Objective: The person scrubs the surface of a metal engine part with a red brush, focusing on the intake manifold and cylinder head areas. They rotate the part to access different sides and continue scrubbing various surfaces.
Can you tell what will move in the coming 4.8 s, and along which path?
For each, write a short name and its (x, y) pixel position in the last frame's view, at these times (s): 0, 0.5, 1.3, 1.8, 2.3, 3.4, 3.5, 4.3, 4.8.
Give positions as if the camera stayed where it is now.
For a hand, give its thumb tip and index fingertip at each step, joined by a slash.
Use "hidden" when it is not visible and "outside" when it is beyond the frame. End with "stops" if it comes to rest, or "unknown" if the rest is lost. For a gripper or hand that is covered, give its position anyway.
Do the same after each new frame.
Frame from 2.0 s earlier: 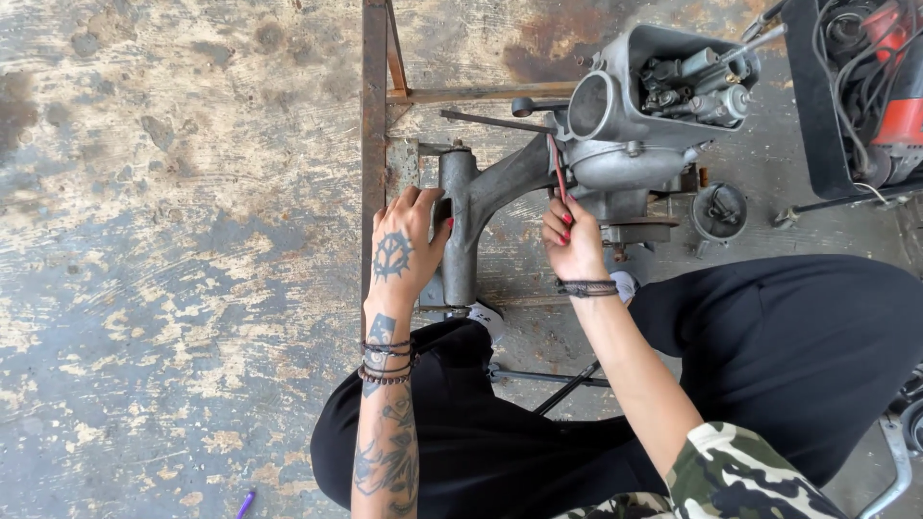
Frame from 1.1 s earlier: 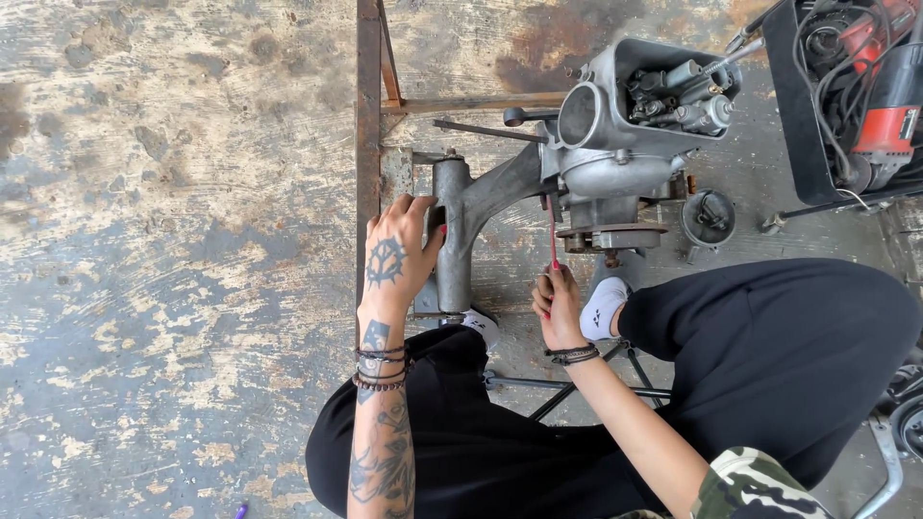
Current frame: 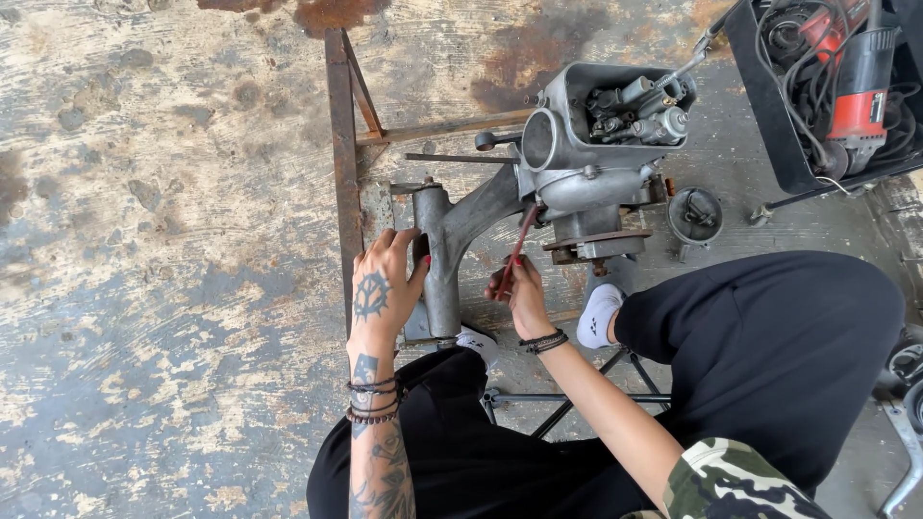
right hand: (517, 260)/(507, 265) (516, 258)/(509, 265) (530, 265)/(517, 276) (509, 273)/(500, 271) (498, 270)/(488, 278) (517, 272)/(512, 268) (519, 264)/(511, 264) (527, 253)/(529, 252) (530, 251)/(534, 259)

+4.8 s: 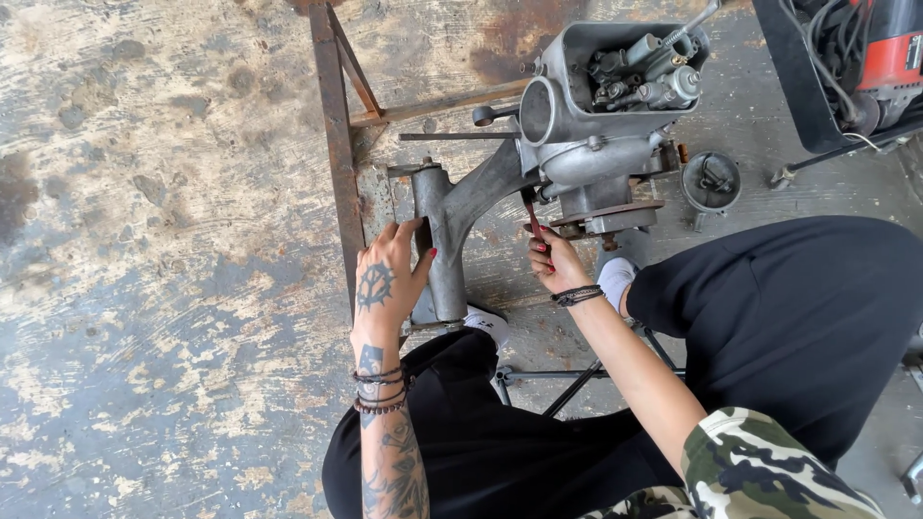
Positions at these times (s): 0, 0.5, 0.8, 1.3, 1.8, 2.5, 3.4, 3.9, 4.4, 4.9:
red scrub brush: (537, 231) (534, 232) (504, 251) (481, 235) (499, 214) (499, 212) (539, 212) (513, 219) (509, 234) (655, 196)
left hand: (429, 251)/(419, 223) (429, 252)/(419, 224) (432, 252)/(419, 225) (455, 275)/(433, 229) (457, 273)/(432, 231) (460, 268)/(431, 229) (459, 269)/(430, 231) (463, 267)/(433, 232) (464, 266)/(434, 230) (485, 260)/(470, 212)
right hand: (537, 229)/(541, 236) (534, 231)/(542, 241) (511, 256)/(513, 264) (501, 260)/(487, 243) (507, 226)/(496, 218) (510, 232)/(499, 220) (539, 228)/(535, 241) (505, 224)/(501, 244) (508, 234)/(502, 252) (669, 201)/(657, 198)

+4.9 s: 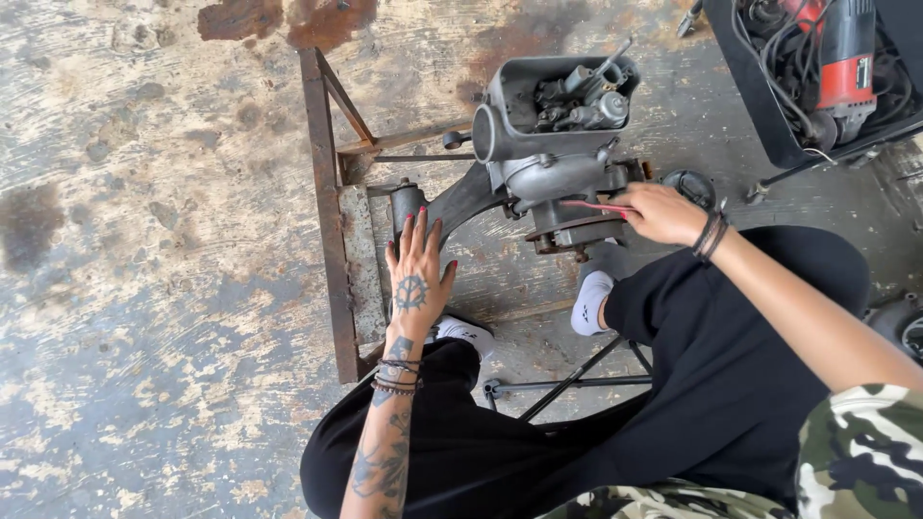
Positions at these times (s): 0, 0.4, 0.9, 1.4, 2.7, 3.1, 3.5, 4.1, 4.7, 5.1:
red scrub brush: (611, 208) (604, 187) (606, 182) (578, 202) (568, 204) (572, 188) (679, 104) (688, 39) (654, 52) (599, 34)
left hand: (453, 268)/(438, 224) (454, 237)/(441, 188) (470, 220)/(450, 180) (472, 221)/(451, 178) (473, 220)/(453, 179) (471, 220)/(450, 178) (473, 217)/(453, 186) (438, 171)/(422, 152) (516, 77)/(486, 55) (453, 72)/(455, 60)
right hand: (623, 211)/(615, 209) (619, 183)/(621, 179) (619, 183)/(620, 174) (584, 210)/(580, 202) (566, 206)/(566, 204) (575, 188)/(574, 191) (710, 86)/(697, 88) outside/(708, 15) (662, 35)/(655, 46) (589, 14)/(601, 35)

